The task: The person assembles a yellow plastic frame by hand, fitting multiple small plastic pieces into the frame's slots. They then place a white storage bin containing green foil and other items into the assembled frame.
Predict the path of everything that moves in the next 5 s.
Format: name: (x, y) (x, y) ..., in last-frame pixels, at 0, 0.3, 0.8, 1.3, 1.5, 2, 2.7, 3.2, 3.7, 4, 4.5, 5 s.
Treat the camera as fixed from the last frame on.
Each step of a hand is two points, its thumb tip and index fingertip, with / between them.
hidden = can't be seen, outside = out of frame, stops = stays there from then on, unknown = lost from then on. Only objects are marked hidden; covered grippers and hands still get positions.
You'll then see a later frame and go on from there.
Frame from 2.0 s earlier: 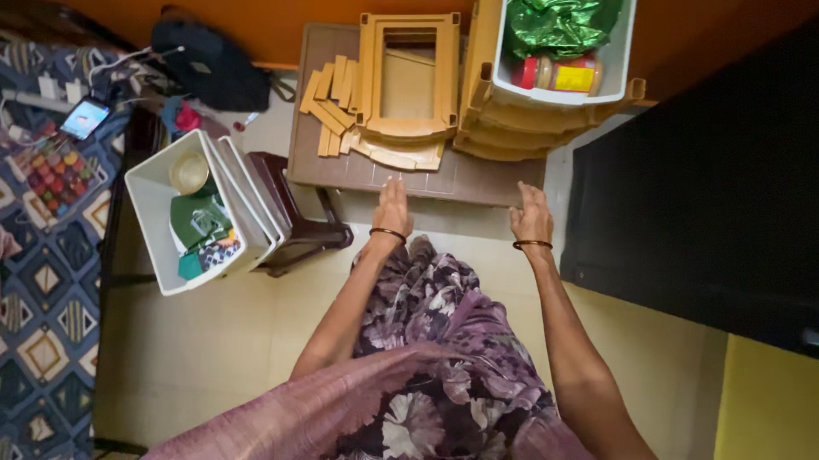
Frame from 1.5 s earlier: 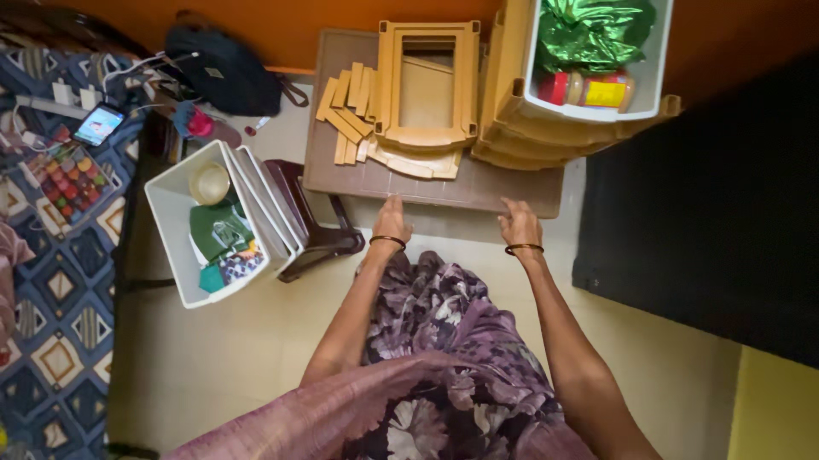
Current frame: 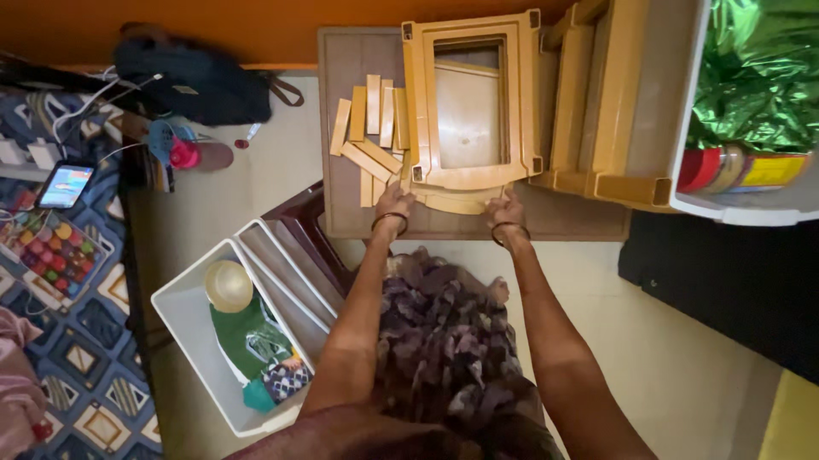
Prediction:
yellow rectangular plastic frame: (471, 100) (466, 95) (463, 87) (465, 79) (466, 77) (470, 81) (466, 75) (483, 47) (464, 71) (471, 87) (594, 101) (734, 106)
left hand: (413, 194)/(401, 181) (417, 178)/(415, 164) (413, 160)/(409, 150) (406, 144)/(401, 138) (406, 139)/(402, 136) (408, 139)/(406, 148) (394, 121)/(398, 123) (387, 116)/(400, 124) (363, 150)/(385, 158) (371, 174)/(391, 175) (457, 191)/(467, 183) (566, 204)/(563, 187)
right hand: (490, 203)/(498, 187) (486, 182)/(499, 173) (489, 166)/(500, 165) (488, 153)/(491, 154) (484, 145)/(487, 148) (489, 146)/(488, 150) (466, 156)/(474, 148) (459, 185)/(459, 163) (492, 181)/(490, 174) (532, 195)/(525, 181) (665, 229)/(657, 210) (789, 258)/(791, 227)

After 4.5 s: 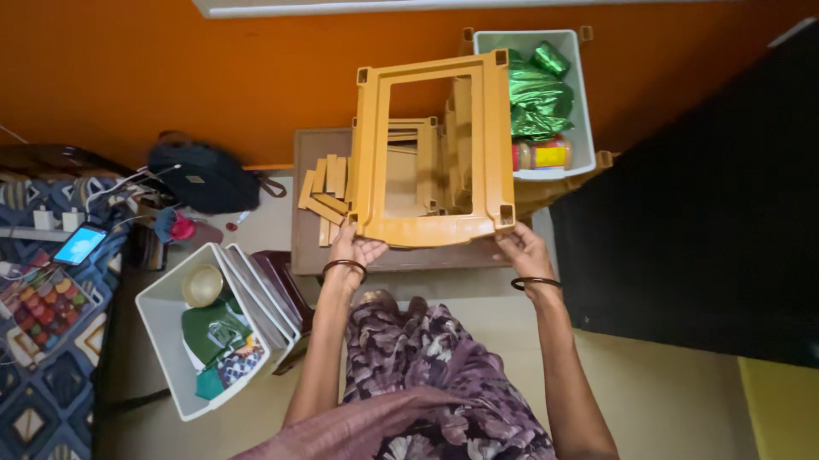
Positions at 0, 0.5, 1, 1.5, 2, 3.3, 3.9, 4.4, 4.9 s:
yellow rectangular plastic frame: (433, 151) (513, 144) (541, 120) (534, 91) (535, 88) (535, 90) (530, 98) (531, 92) (529, 90)
left hand: (354, 224)/(366, 221) (422, 220)/(427, 213) (454, 205)/(441, 188) (468, 153)/(458, 143) (478, 152)/(472, 143) (471, 155)/(468, 153) (467, 181)/(459, 158) (468, 174)/(461, 150) (467, 173)/(462, 153)
right hand: (499, 235)/(496, 224) (587, 245)/(584, 223) (616, 208)/(611, 197) (616, 156)/(612, 156) (609, 157)/(610, 156) (601, 162)/(602, 159) (589, 169)/(621, 131) (483, 174)/(470, 141) (482, 170)/(469, 142)

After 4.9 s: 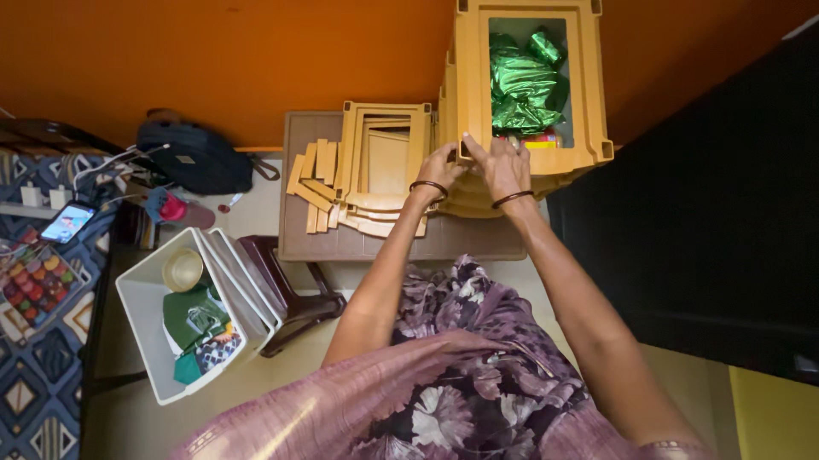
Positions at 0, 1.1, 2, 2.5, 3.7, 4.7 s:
left hand: (463, 166)/(459, 145) (474, 125)/(454, 102) (482, 123)/(461, 101) (485, 121)/(464, 98) (494, 43)/(474, 9) (493, 50)/(471, 16)
right hand: (477, 165)/(466, 136) (600, 120)/(611, 111) (611, 111)/(613, 104) (614, 107)/(615, 100) (600, 111)/(613, 100) (574, 25)/outside

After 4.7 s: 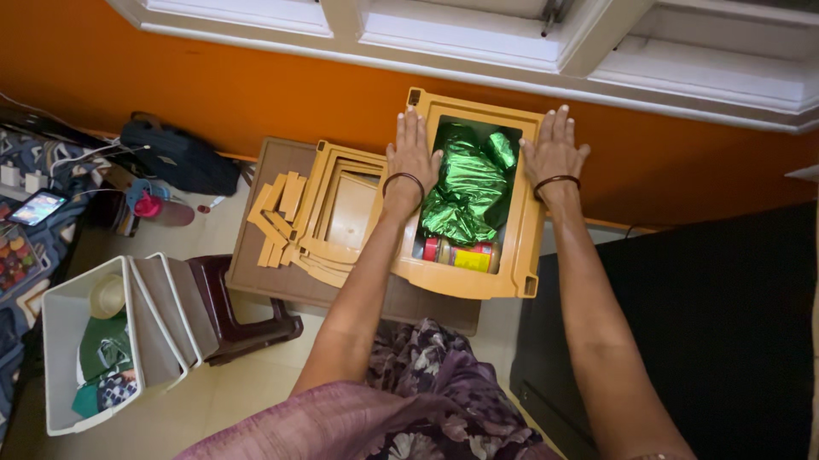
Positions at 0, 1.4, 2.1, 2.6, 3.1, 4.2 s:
yellow rectangular plastic frame: (470, 194) (462, 220) stops
left hand: (438, 152)/(419, 116) (411, 240)/(395, 205) (408, 238)/(393, 206) (411, 233)/(394, 199) (436, 154)/(428, 118) (400, 256)/(384, 217)
right hand: (524, 141)/(553, 113) (478, 265)/(504, 230) stops

